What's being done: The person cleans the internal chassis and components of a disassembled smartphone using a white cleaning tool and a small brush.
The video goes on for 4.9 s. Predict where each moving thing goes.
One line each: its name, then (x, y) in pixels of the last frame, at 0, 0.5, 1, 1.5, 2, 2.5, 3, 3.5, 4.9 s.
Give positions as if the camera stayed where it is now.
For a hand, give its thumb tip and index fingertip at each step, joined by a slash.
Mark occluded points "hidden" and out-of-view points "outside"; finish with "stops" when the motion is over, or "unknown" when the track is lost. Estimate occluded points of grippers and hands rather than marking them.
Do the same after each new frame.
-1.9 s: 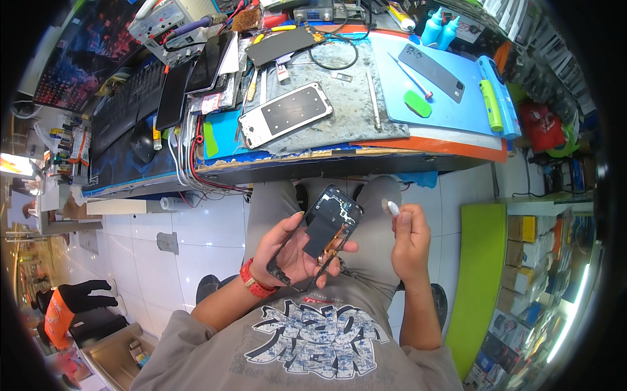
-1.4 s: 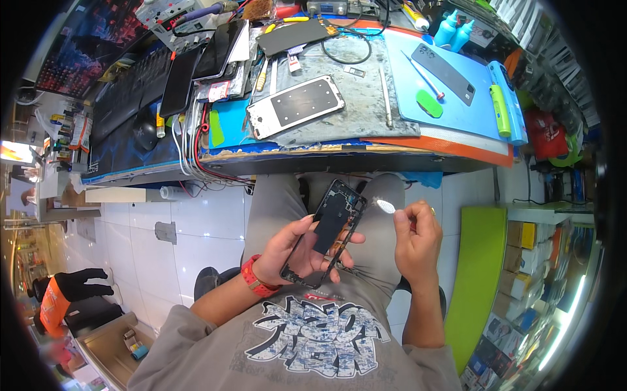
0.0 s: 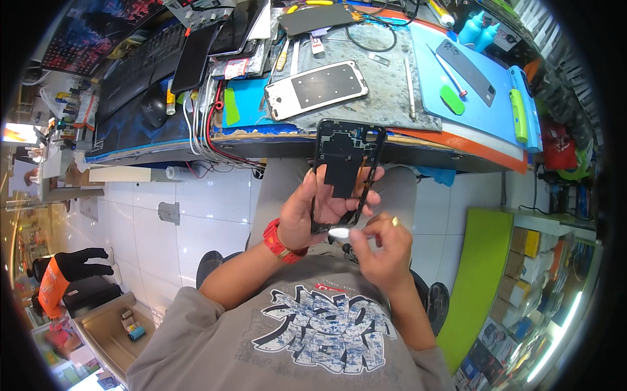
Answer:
black smartphone chassis frame: (346, 178) (341, 171) (318, 173) (313, 161) (316, 157) (311, 147) (320, 150) (333, 156) (306, 154)
small white brush: (349, 234) (357, 217) (377, 198) (378, 205) (347, 209) (377, 184) (351, 202) (342, 211) (419, 164)
left hand: (304, 168)/(364, 157) (297, 162)/(358, 149) (281, 205)/(335, 140) (262, 180)/(346, 147) (271, 172)/(343, 143) (273, 147)/(338, 131) (278, 155)/(348, 140) (287, 161)/(356, 145) (281, 172)/(327, 136)
right hand: (357, 231)/(373, 234) (362, 217)/(376, 219) (360, 204)/(353, 201) (369, 206)/(390, 199) (347, 201)/(375, 184) (376, 182)/(392, 185) (359, 196)/(379, 195) (357, 197)/(378, 194) (423, 168)/(422, 170)

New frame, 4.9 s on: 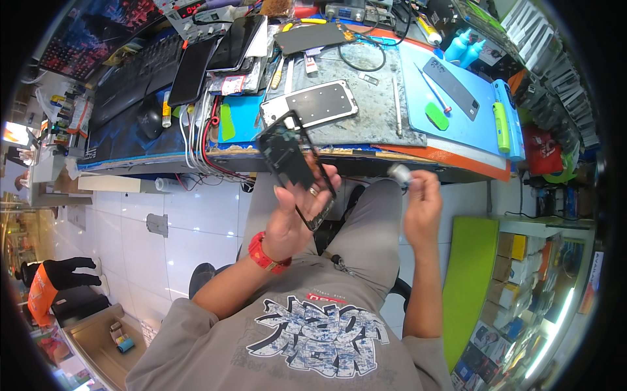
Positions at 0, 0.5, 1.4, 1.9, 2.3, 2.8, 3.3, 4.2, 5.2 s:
black smartphone chassis frame: (297, 170) (303, 171) (319, 180) (320, 183) stops
small white brush: (404, 177) (453, 85) (438, 85) stops
silver precision knife: (398, 105) (398, 105) (419, 122) (376, 172) (379, 169) (379, 169) (378, 174) (379, 173) (389, 180)
left hand: (275, 188)/(316, 153) (350, 186)/(303, 126) (358, 181)/(313, 147) (357, 186)/(316, 147) stops
right hand: (407, 180)/(407, 182) (450, 98)/(456, 91) (398, 122)/(401, 116) (366, 167)/(365, 152) (366, 165)/(364, 151) (367, 166)/(366, 152) (366, 171)/(362, 157) (368, 171)/(362, 156) (376, 176)/(375, 164)

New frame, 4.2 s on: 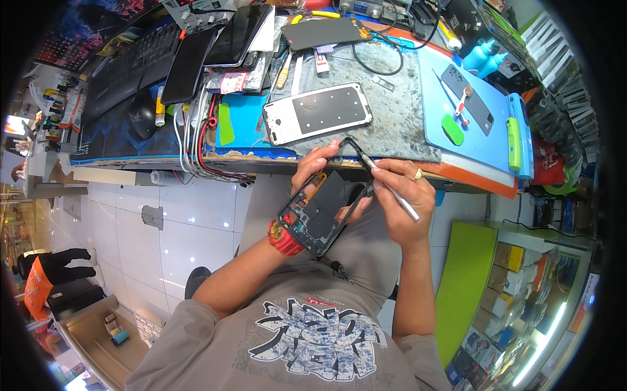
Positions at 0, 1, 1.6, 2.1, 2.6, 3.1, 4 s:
silver precision knife: (394, 192) (403, 200) (398, 200) (391, 202) (388, 200) (389, 197) (393, 190)
right hand: (380, 185)/(376, 171) (388, 191)/(388, 179) (383, 190)/(384, 177) (378, 189)/(380, 177) (376, 190)/(377, 178) (378, 186)/(378, 175) (380, 177)/(381, 166)

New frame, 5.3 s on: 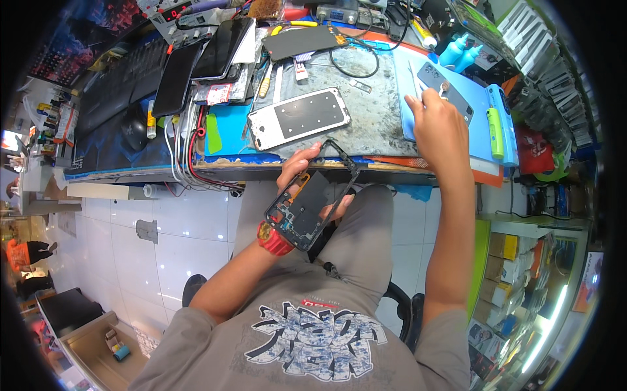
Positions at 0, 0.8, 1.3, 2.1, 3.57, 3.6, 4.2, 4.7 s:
black smartphone chassis frame: (312, 195) (308, 197) (314, 198) (315, 199) (322, 182) (325, 186) (315, 174) (330, 188)
small white brush: (443, 91) (358, 164) (350, 165) (376, 186) (368, 285) (364, 292) (394, 255) (347, 247)
left hand: (346, 193)/(314, 162) (348, 196)/(311, 163) (351, 199)/(326, 168) (350, 196)/(330, 168) (274, 160)/(352, 146) (279, 163)/(357, 149) (280, 182)/(346, 142) (259, 180)/(361, 169)
right hand: (411, 97)/(424, 107) (388, 171)/(386, 165) (368, 183)/(369, 180) (390, 198)/(389, 196) (362, 280)/(364, 267) (357, 284)/(363, 270) (386, 255)/(390, 252) (352, 241)/(370, 238)

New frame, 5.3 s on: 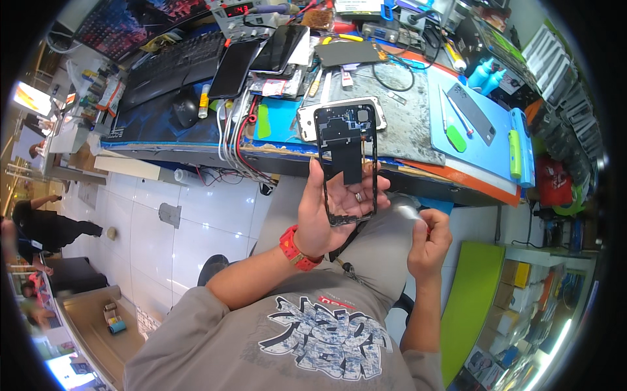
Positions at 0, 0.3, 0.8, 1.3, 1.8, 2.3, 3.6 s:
black smartphone chassis frame: (347, 164) (372, 184) (497, 126) (479, 126) stops
small white brush: (411, 215) (397, 224) (521, 159) (501, 137) (381, 218) (371, 208) (459, 108)
left hand: (300, 162)/(375, 163) (328, 175)/(391, 184) (269, 197)/(272, 181) (268, 194)/(302, 189) (291, 157)/(364, 154) (289, 168)/(365, 167) (300, 224)/(304, 199)
right hand: (403, 220)/(411, 220) (381, 228)/(377, 223) (511, 160)/(501, 171) (491, 140)/(496, 149) (362, 242)/(366, 242) (358, 231)/(365, 228) (465, 120)/(469, 114)

